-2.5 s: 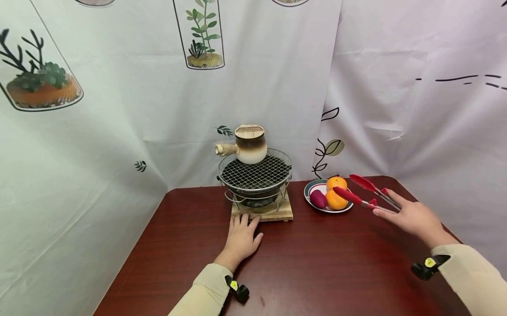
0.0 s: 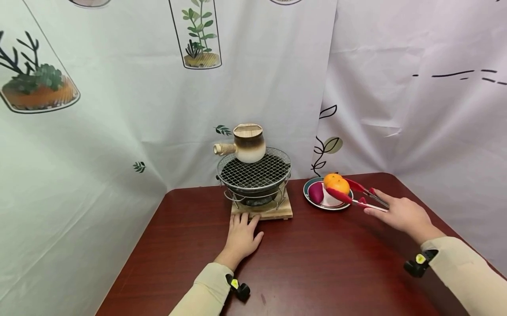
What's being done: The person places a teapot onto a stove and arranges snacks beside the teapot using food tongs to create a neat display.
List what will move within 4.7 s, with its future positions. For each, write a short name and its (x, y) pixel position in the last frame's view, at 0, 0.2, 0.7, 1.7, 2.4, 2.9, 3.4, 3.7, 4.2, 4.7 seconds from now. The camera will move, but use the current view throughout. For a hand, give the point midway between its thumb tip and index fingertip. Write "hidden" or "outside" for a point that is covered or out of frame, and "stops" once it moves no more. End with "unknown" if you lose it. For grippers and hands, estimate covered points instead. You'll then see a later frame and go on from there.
red-tipped food tongs: (365, 198) (365, 195) (359, 184) (352, 169) (339, 161) (328, 157) (316, 157) (309, 157) (302, 158) (300, 161)
orange mandarin: (338, 188) (338, 185) (331, 176) (323, 162) (312, 153) (301, 150) (291, 150) (285, 151) (277, 152) (275, 156)
right hand: (371, 201) (370, 197) (365, 186) (356, 170) (343, 161) (330, 157) (318, 157) (311, 156) (303, 158) (301, 162)

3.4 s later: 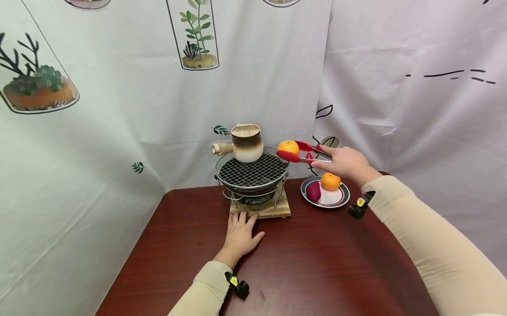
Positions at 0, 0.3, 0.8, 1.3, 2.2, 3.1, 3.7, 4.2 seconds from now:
red-tipped food tongs: (313, 155) (306, 156) (299, 157) (297, 160) (298, 162) (305, 162) (310, 161) (324, 158)
orange mandarin: (288, 149) (283, 150) (274, 152) (273, 155) stops
right hand: (314, 155) (308, 155) (300, 157) (299, 160) (299, 163) (307, 165) (312, 163) (328, 160)

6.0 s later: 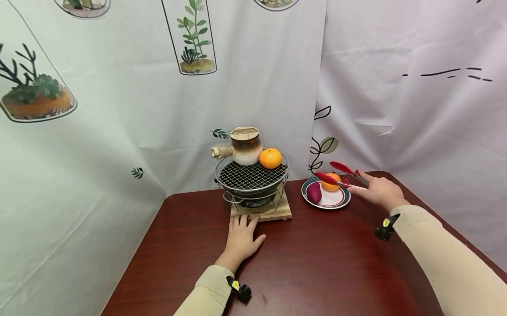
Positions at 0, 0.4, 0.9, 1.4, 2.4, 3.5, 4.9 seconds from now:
red-tipped food tongs: (352, 180) (353, 184) (353, 188) (351, 190) (350, 185) (342, 175) (319, 173)
orange mandarin: (331, 183) (331, 183) (331, 183) (331, 183) (330, 177) (317, 166) (290, 164)
right hand: (355, 181) (357, 187) (357, 190) (354, 192) (353, 188) (343, 176) (322, 175)

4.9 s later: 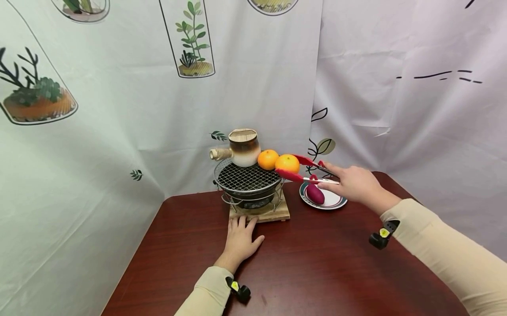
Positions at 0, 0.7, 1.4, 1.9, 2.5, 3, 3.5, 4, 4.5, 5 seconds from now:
red-tipped food tongs: (317, 173) (299, 177) (290, 177) (291, 175) (309, 162) (332, 166) (341, 178) (339, 194) stops
orange mandarin: (288, 165) (270, 170) (263, 172) stops
right hand: (319, 175) (302, 178) (292, 178) (293, 175) (312, 163) (334, 166) (345, 179) (343, 194) (343, 201) unknown

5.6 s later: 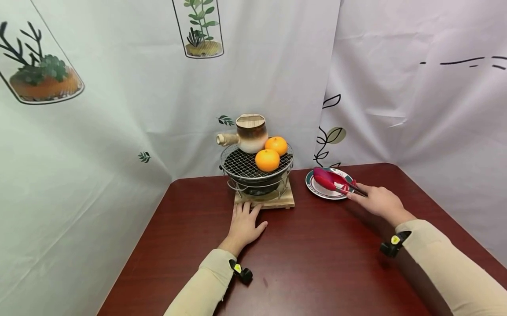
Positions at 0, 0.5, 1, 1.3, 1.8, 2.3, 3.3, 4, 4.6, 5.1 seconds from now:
red-tipped food tongs: (347, 187) (349, 176) (347, 165) (342, 162) (336, 158) (321, 155) (282, 159) (263, 163) (260, 161) (268, 157)
purple sweet potato: (323, 176) (324, 162) (319, 150) (314, 148) (304, 143) (288, 142) (250, 148) (238, 155) (240, 160) (240, 161)
right hand: (353, 190) (356, 177) (353, 165) (348, 163) (340, 158) (325, 155) (284, 159) (263, 162) (260, 162) (269, 156)

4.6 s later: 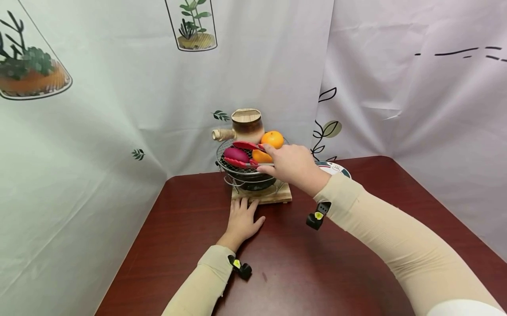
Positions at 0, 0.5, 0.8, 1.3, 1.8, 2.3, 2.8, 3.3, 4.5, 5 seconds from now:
red-tipped food tongs: (257, 157) (265, 153) (287, 143) (319, 135) (342, 138) (359, 145) (376, 155) (385, 170) (383, 178) (385, 180)
right hand: (257, 157) (266, 152) (287, 142) (319, 134) (345, 136) (363, 144) (380, 156) (391, 179) (389, 185) (390, 185)

